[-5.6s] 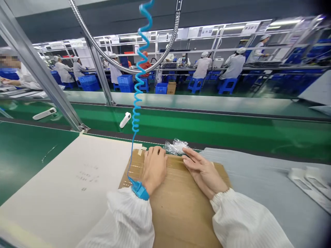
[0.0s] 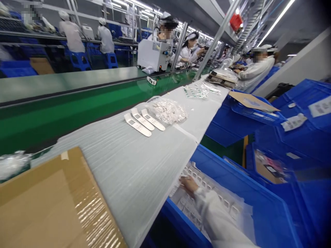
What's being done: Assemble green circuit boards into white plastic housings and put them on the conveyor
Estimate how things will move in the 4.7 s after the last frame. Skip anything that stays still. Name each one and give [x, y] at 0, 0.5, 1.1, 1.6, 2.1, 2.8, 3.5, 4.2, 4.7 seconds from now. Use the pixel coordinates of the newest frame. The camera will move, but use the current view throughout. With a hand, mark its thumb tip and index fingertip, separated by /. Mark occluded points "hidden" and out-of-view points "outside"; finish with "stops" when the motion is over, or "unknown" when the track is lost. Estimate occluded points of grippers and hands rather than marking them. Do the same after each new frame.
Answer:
bunch of white plastic covers: hidden [170, 148] [65, 156] [54, 159] stops

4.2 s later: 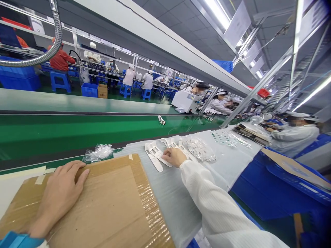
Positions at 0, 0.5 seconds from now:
right hand: [163, 156]/[164, 156] [174, 151]/[173, 150]

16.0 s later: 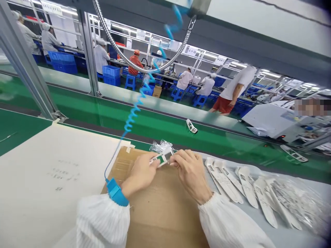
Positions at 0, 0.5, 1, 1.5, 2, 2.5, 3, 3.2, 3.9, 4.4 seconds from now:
white housing with green circuit board: [162, 158] [150, 146] [160, 148] [160, 148] [159, 146] [174, 155] [192, 171] [176, 159] [175, 162] [145, 140]
white plastic cover with window: [218, 179] [218, 179] [225, 186] [182, 158] [187, 154] [186, 156] [196, 172] [188, 159] [185, 162] [162, 139]
left hand: [157, 160]/[163, 159] [153, 148]/[152, 152] [165, 156]/[162, 152] [164, 153]/[159, 150] [157, 147]/[158, 152] [169, 162]/[168, 153] [179, 181]/[173, 170] [173, 167]/[168, 154] [169, 164]/[168, 159] [145, 135]/[143, 135]
right hand: [174, 159]/[172, 165] [175, 147]/[172, 147] [217, 159]/[217, 161] [185, 145]/[180, 148] [184, 156]/[177, 149] [180, 156]/[174, 149] [194, 148]/[188, 160] [187, 149]/[176, 152] [187, 149]/[176, 153] [182, 151]/[171, 151]

